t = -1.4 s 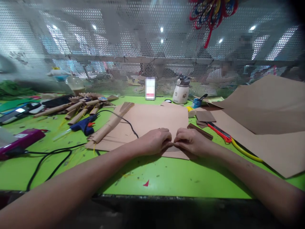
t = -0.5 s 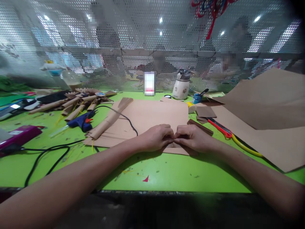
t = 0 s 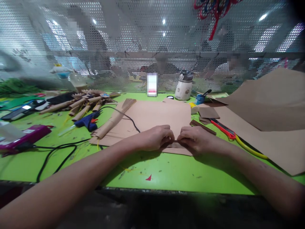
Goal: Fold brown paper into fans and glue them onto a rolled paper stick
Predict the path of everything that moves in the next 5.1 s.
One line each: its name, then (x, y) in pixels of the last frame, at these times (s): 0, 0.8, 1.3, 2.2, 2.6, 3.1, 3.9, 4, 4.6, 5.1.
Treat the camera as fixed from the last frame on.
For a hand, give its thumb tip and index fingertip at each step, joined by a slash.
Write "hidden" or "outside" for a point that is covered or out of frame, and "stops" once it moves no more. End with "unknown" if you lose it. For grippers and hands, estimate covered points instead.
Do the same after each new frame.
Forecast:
right hand: (181, 141)/(177, 144) (186, 145)/(183, 146) (185, 145)/(188, 148) (185, 140)/(185, 144) (184, 138)/(178, 135) (181, 143)/(181, 146) (183, 142)/(182, 145) (182, 142)/(182, 145) (182, 141)/(180, 144) (182, 141)/(180, 143)

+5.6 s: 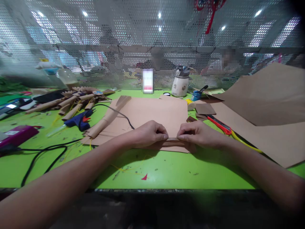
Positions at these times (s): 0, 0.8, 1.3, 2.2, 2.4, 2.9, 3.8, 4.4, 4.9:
small pleated brown paper piece: (173, 139) (173, 141) (172, 141) (174, 140) (174, 141) (174, 141) (176, 141) (174, 141) (174, 125)
left hand: (167, 138)/(166, 142) (168, 141)/(162, 148) (165, 140)/(164, 143) (170, 139)/(171, 140) (172, 141)/(172, 143) (171, 140)/(172, 143) (175, 140)/(175, 144) (168, 140)/(167, 144) (164, 121)/(161, 124)
right hand: (180, 138)/(180, 142) (181, 138)/(181, 142) (179, 140)/(176, 143) (179, 140)/(181, 144) (178, 141)/(181, 145) (178, 141)/(180, 144) (179, 141)/(182, 145) (181, 140)/(181, 144) (186, 126)/(186, 129)

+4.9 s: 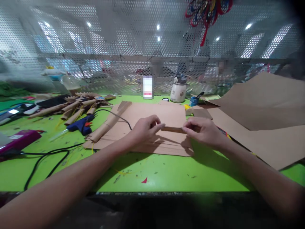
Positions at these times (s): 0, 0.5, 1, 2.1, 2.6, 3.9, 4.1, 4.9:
small pleated brown paper piece: (173, 129) (167, 128) (171, 140) (170, 140) (171, 141) (172, 142) (172, 143) (174, 144)
left hand: (163, 126)/(160, 129) (174, 133)/(168, 142) (171, 142)/(169, 145) (168, 140)/(168, 142) (168, 141)/(166, 143) (166, 145)/(162, 146) (167, 145)/(162, 146) (165, 152)/(162, 152)
right hand: (184, 131)/(184, 134) (170, 149)/(168, 143) (175, 141)/(173, 142) (176, 140)/(177, 144) (177, 142)/(177, 145) (181, 144)/(182, 147) (182, 146)/(183, 149) (184, 150)/(183, 151)

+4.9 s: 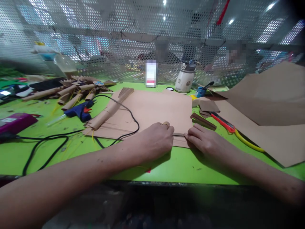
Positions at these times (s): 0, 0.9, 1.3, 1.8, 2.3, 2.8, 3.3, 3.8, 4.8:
small pleated brown paper piece: (178, 135) (179, 134) (176, 135) (174, 129) (181, 131) (180, 130) (179, 127) (181, 122) (172, 128)
left hand: (168, 142)/(166, 142) (175, 132)/(171, 133) (174, 135)/(172, 134) (169, 128)/(168, 130) (172, 137)/(173, 134) (178, 130)/(173, 136) (174, 134)/(171, 136) (178, 131)/(176, 136) (180, 127)/(175, 134)
right hand: (189, 141)/(187, 143) (187, 146)/(184, 143) (183, 134)/(178, 133) (179, 131)/(178, 131) (187, 130)/(190, 133) (185, 127)/(191, 133) (184, 118)/(189, 127) (187, 113)/(189, 124) (172, 107)/(179, 117)

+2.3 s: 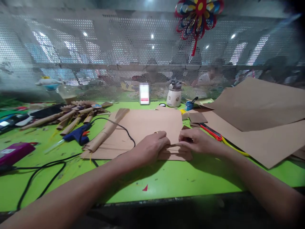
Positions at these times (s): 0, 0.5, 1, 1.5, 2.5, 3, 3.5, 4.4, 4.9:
small pleated brown paper piece: (174, 145) (172, 144) (172, 142) (173, 137) (165, 144) (164, 142) (164, 139) (162, 135) (155, 127)
left hand: (167, 152)/(168, 149) (170, 145)/(167, 151) (168, 149)/(166, 151) (170, 146)/(170, 150) (172, 142)/(169, 149) (168, 138)/(168, 142) (165, 137)/(167, 141) (163, 135)/(163, 138) (157, 127)/(158, 130)
right hand: (179, 144)/(182, 146) (175, 142)/(182, 146) (174, 133)/(180, 141) (176, 129)/(180, 138) (163, 124)/(171, 132) (167, 136)/(167, 138) (167, 134)/(170, 136) (182, 121)/(182, 125) (215, 132)/(211, 132)

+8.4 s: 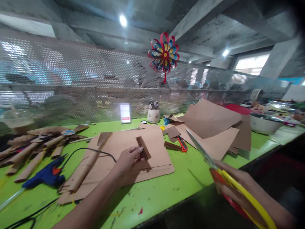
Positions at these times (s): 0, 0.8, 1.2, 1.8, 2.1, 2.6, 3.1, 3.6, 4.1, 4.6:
small pleated brown paper piece: (143, 148) (130, 140) (128, 140) (128, 139) (129, 138) stops
large scissors with yellow and red handles: (220, 174) (158, 157) (157, 156) (159, 157) stops
left hand: (146, 148)/(146, 150) (132, 141)/(134, 141) (132, 141)/(133, 141) (133, 141)/(134, 140) (132, 141)/(134, 140) (133, 140)/(134, 139) (133, 140)/(134, 140) stops
right hand: (215, 187)/(206, 169) (163, 163)/(153, 151) (163, 163)/(155, 150) (165, 164)/(156, 150) (166, 163)/(157, 149) (167, 162)/(157, 150) (166, 163)/(156, 151) stops

